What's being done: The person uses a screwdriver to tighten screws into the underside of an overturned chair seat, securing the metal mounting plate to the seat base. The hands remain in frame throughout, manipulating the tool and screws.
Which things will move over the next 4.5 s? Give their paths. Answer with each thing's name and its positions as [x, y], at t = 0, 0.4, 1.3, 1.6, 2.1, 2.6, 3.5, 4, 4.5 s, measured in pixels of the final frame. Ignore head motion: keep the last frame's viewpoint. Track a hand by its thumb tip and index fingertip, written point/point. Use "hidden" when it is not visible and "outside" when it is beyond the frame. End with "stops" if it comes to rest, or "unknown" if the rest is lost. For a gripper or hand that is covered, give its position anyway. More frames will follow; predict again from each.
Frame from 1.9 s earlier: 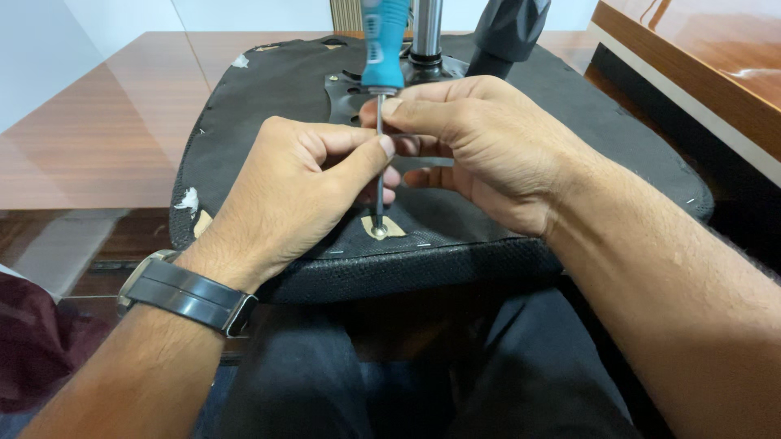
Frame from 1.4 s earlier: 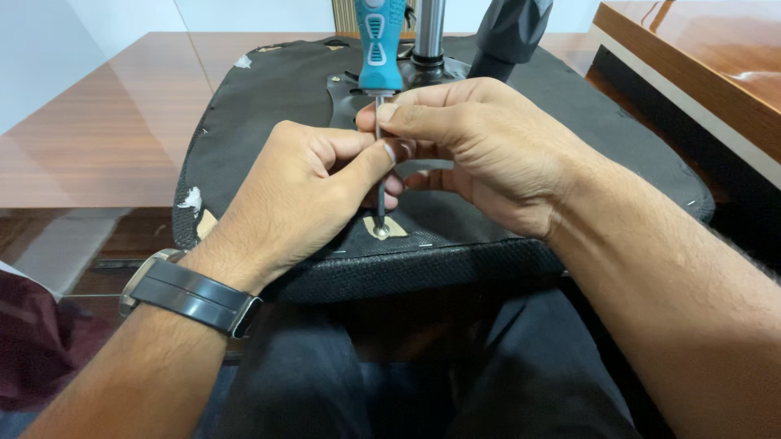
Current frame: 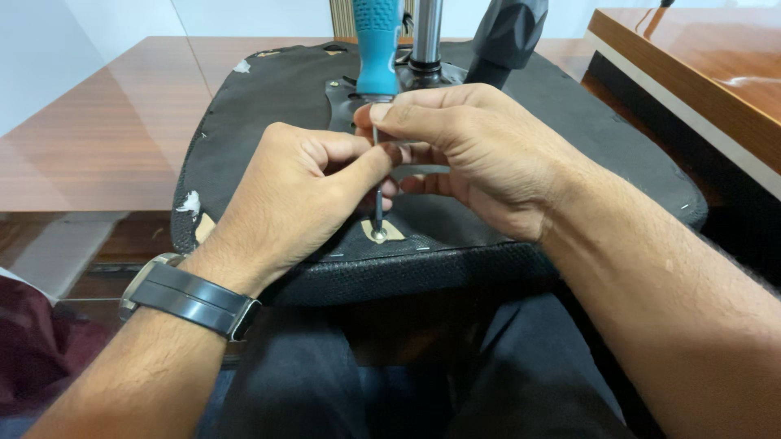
right hand: [379, 113]/[360, 129] [375, 119]/[374, 143] [373, 122]/[373, 144] [382, 110]/[361, 135] [382, 116]/[359, 138] [380, 113]/[360, 136] [371, 115]/[372, 141] stops

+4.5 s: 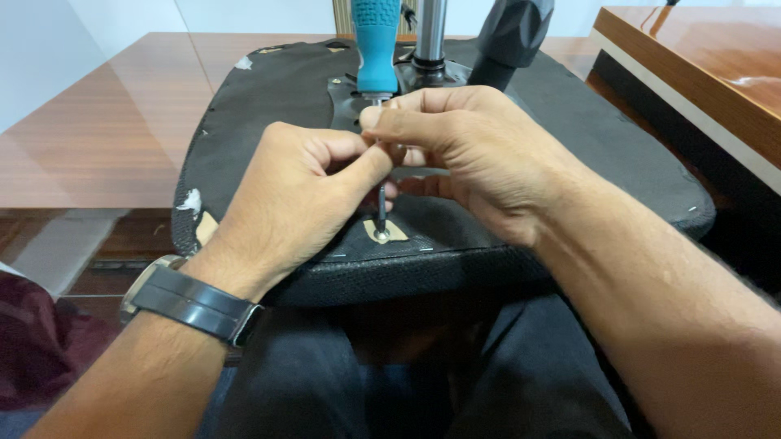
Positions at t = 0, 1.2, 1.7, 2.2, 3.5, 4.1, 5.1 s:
left hand: [389, 154]/[400, 177] [385, 154]/[399, 170] [397, 166]/[397, 194] [391, 160]/[396, 189] [396, 160]/[404, 184] [393, 156]/[402, 176] [392, 150]/[407, 179]
right hand: [370, 120]/[371, 141] [381, 117]/[379, 136] [378, 123]/[377, 144] [377, 124]/[369, 143] [381, 121]/[362, 138] [384, 124]/[366, 142] [386, 115]/[364, 133]

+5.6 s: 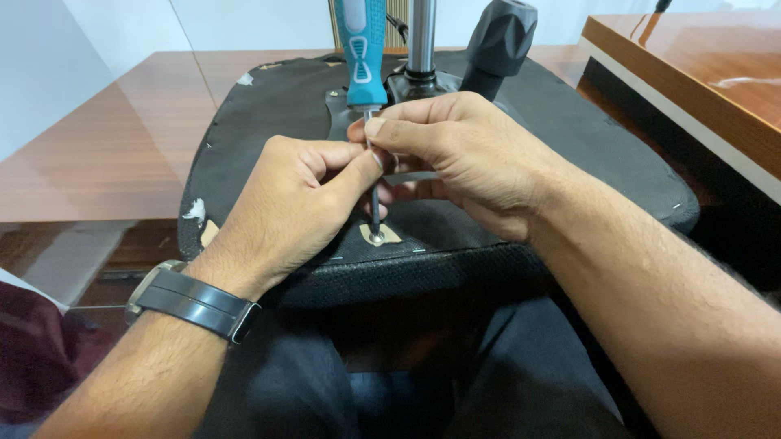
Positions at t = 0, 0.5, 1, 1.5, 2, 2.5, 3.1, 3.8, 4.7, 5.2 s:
right hand: [374, 128]/[356, 146] [374, 124]/[353, 141] [369, 124]/[363, 147] [366, 126]/[369, 156] [363, 130]/[367, 160] [365, 129]/[368, 155] [376, 137]/[364, 154] [375, 132]/[352, 152] [371, 136]/[363, 158] [366, 135]/[363, 159]

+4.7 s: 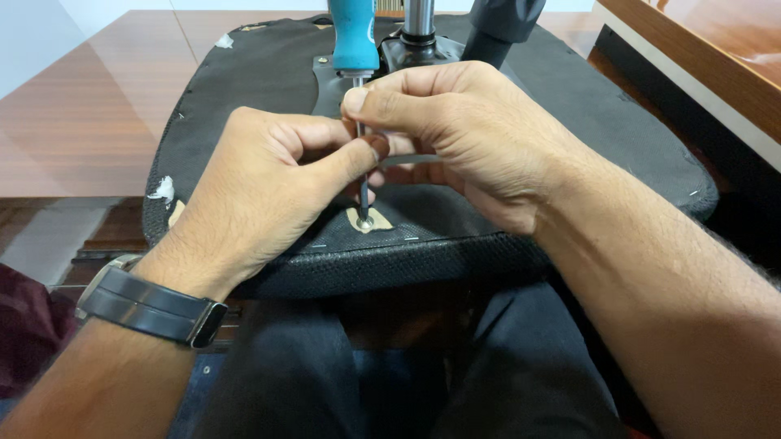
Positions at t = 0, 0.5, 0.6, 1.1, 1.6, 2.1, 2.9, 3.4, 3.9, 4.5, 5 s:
right hand: [359, 104]/[351, 131] [352, 103]/[351, 131] [364, 96]/[341, 115] [349, 100]/[348, 134] [348, 95]/[353, 130] [352, 100]/[357, 129] [359, 98]/[346, 127] [363, 106]/[351, 127] [358, 102]/[362, 136] [350, 100]/[364, 137] [351, 106]/[351, 128]

